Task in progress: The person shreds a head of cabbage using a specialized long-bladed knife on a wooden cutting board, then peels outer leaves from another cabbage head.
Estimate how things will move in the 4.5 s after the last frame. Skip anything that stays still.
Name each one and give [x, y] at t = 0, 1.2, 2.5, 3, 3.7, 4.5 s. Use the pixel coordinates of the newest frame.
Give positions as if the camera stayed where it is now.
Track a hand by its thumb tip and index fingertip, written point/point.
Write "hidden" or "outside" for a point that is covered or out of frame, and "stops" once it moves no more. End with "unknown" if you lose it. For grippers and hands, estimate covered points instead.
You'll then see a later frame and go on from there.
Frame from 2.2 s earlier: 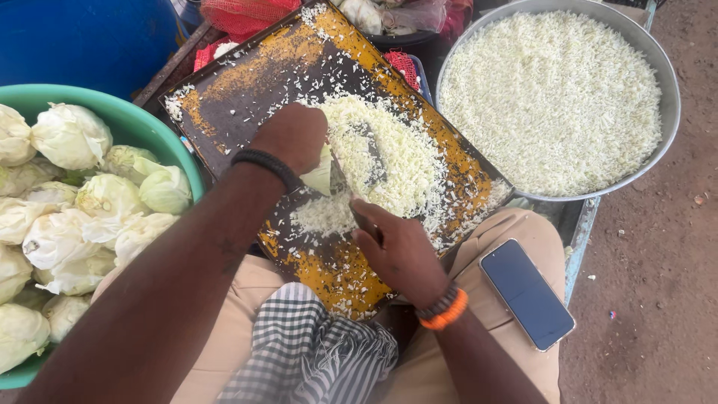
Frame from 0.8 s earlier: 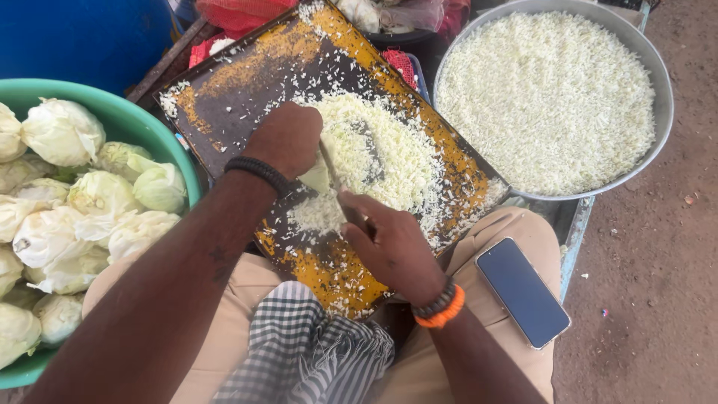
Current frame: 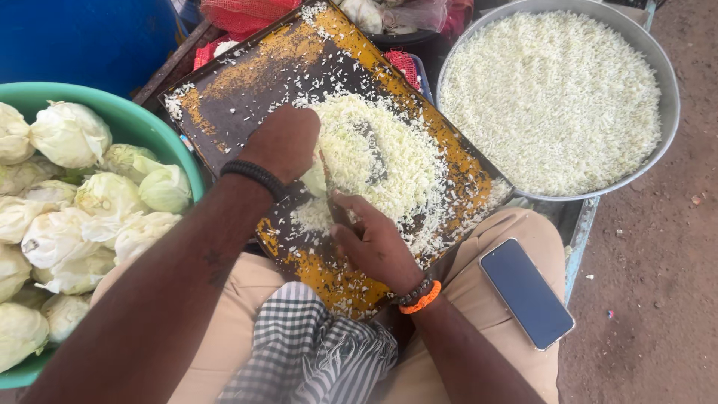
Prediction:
long-bladed knife: [331, 191] [339, 191] [342, 180] [335, 199] [336, 191] [377, 165]
cut cabbage wedge: [314, 174] [323, 176] [325, 176] [323, 175] [324, 174] [332, 173]
left hand: [306, 143]/[306, 140] [315, 147]/[315, 143] [315, 159]/[305, 145] [309, 144]/[306, 148] [309, 153]/[308, 156] [306, 168]/[341, 132]
right hand: [335, 231]/[333, 196] [343, 224]/[342, 193] [351, 231]/[353, 193] [339, 232]/[337, 198] [346, 234]/[345, 199] [375, 222]/[386, 182]

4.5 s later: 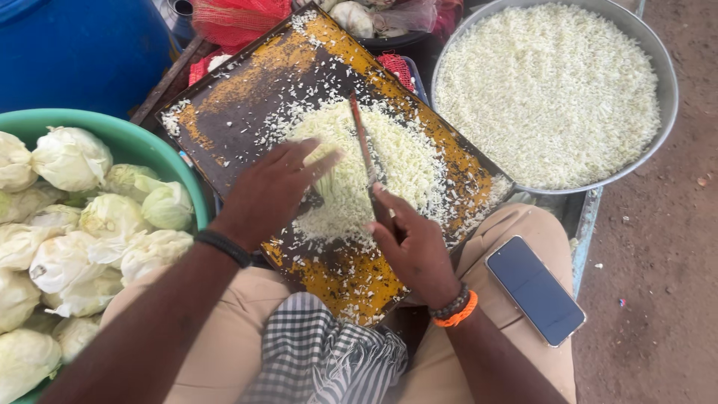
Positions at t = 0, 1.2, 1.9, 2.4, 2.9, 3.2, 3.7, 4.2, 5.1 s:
long-bladed knife: [369, 168] [422, 168] [385, 183] [365, 197] [353, 196] [353, 197] [350, 196] [354, 190] [346, 181]
cut cabbage wedge: [326, 177] [329, 168] [340, 169] hidden hidden hidden hidden hidden hidden
left hand: [299, 175]/[332, 137] [315, 102]/[305, 95] [346, 198]/[333, 130] [332, 143]/[332, 143] [335, 142]/[331, 141] [332, 144]/[332, 145] [331, 142]/[332, 144] [325, 144]/[325, 146] [330, 160]/[324, 153]
right hand: [369, 226]/[380, 186] [411, 210]/[429, 174] [382, 232]/[391, 194] [376, 242]/[374, 211] [363, 243]/[361, 210] [353, 230]/[352, 199] [353, 234]/[352, 202] [359, 230]/[361, 200] [363, 229]/[362, 200]

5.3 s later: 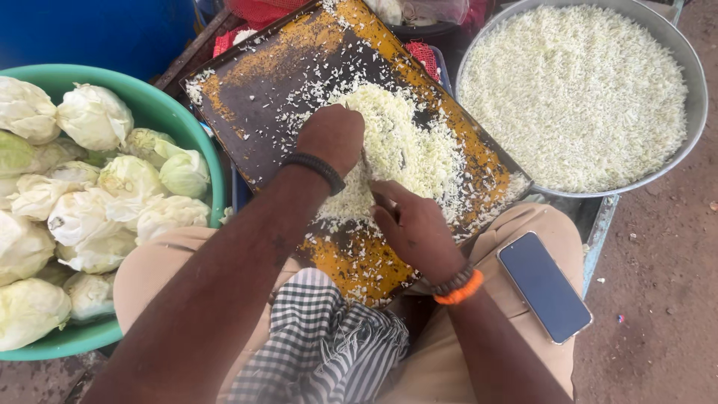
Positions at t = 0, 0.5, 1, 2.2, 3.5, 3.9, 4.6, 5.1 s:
long-bladed knife: [368, 172] [363, 177] [360, 174] [361, 170] [399, 169] [378, 174] [361, 171] [363, 178]
left hand: [348, 132]/[349, 133] [348, 127]/[345, 132] [340, 132]/[338, 134] [333, 128]/[332, 132] [339, 163]/[337, 127] [333, 139]/[332, 143] [335, 143]/[335, 145] [329, 144]/[328, 147]
right hand: [371, 208]/[371, 181] [365, 209]/[363, 183] [358, 210]/[358, 182] [373, 217]/[373, 186] [388, 224]/[405, 184] [390, 232]/[390, 197] [364, 213]/[363, 185] [366, 229]/[366, 201]

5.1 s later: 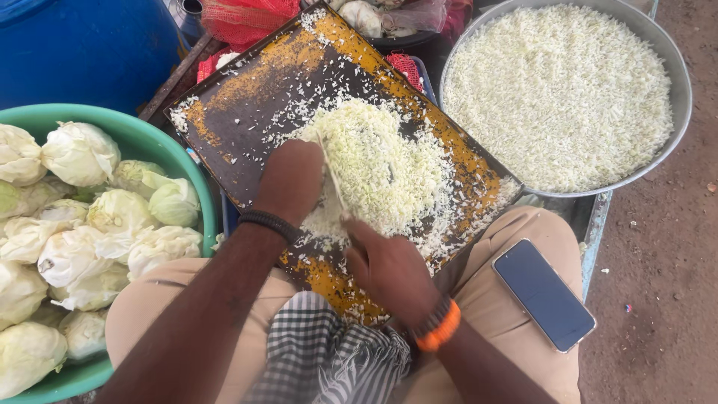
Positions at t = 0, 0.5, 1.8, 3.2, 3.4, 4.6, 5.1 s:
long-bladed knife: [339, 199] [345, 194] [359, 194] [400, 158] [476, 131] [369, 183] [348, 188]
heap of shredded cabbage: [377, 168] [377, 168] [377, 168] [377, 168] [362, 176] [357, 166] [357, 166]
left hand: [308, 165]/[308, 168] [313, 165]/[308, 155] [304, 168]/[303, 172] [349, 139]/[342, 124] [440, 154]/[435, 152] [340, 112]/[313, 108] [320, 107]/[303, 104]
right hand: [345, 251]/[344, 221] [361, 252]/[359, 213] [365, 238]/[363, 205] [408, 224]/[413, 186] [464, 200]/[482, 158] [376, 226]/[376, 199] [357, 225]/[354, 198]

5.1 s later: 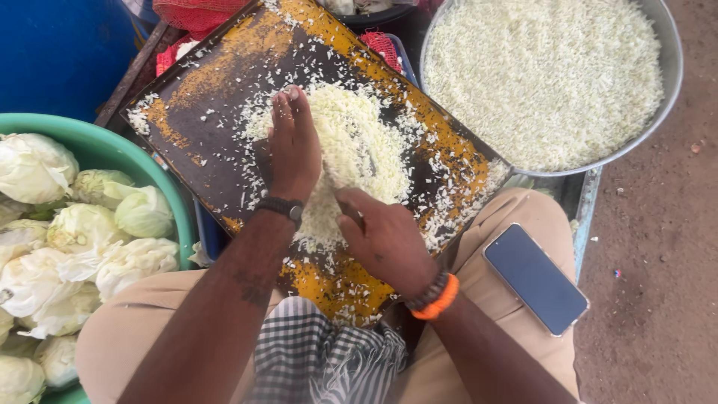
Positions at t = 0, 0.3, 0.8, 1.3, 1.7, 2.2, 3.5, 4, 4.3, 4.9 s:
long-bladed knife: [333, 182] [321, 195] [391, 168] [348, 182] [321, 186] [315, 197] [343, 202] [383, 180] [311, 197] [322, 210]
heap of shredded cabbage: [346, 160] [346, 160] [346, 160] [326, 166] [320, 170] [320, 170] [355, 173] [346, 171] stops
left hand: [297, 94]/[280, 90] [278, 92]/[268, 89] [296, 67]/[274, 89] [300, 112]/[291, 110] [311, 93]/[282, 89] [278, 91]/[257, 77] [253, 123]/[229, 96] [260, 125]/[207, 84] [204, 115]/[171, 84] [157, 113]/[145, 84]
right hand: [346, 221]/[341, 192] [336, 243]/[331, 210] [389, 209]/[396, 180] [361, 232]/[360, 198] [333, 224]/[333, 192] [332, 239]/[333, 212] [346, 252]/[352, 209] [383, 242]/[397, 200] [332, 249]/[344, 201] [351, 257]/[348, 218]

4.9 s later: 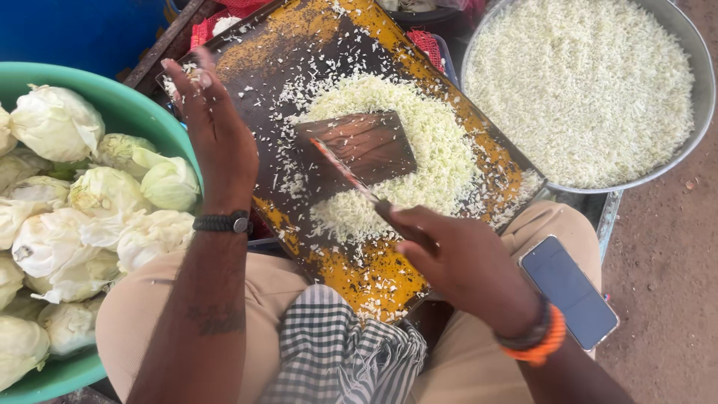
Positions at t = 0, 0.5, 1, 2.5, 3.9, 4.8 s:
long-bladed knife: [370, 196] [324, 159] [433, 188] [419, 192] [45, 292] [222, 154]
whole pale cabbage head: [16, 352] [16, 352] [16, 352] outside [43, 317] [132, 264]
left hand: [211, 82]/[194, 51] [285, 103]/[271, 112] [368, 184]/[337, 132] outside [76, 325]/outside [90, 299]/[68, 216]
right hand: [398, 245]/[395, 207] [353, 187]/[349, 176] [473, 249]/[482, 223] [465, 238]/[457, 217] [170, 256]/[172, 241] [244, 231]/[241, 226]

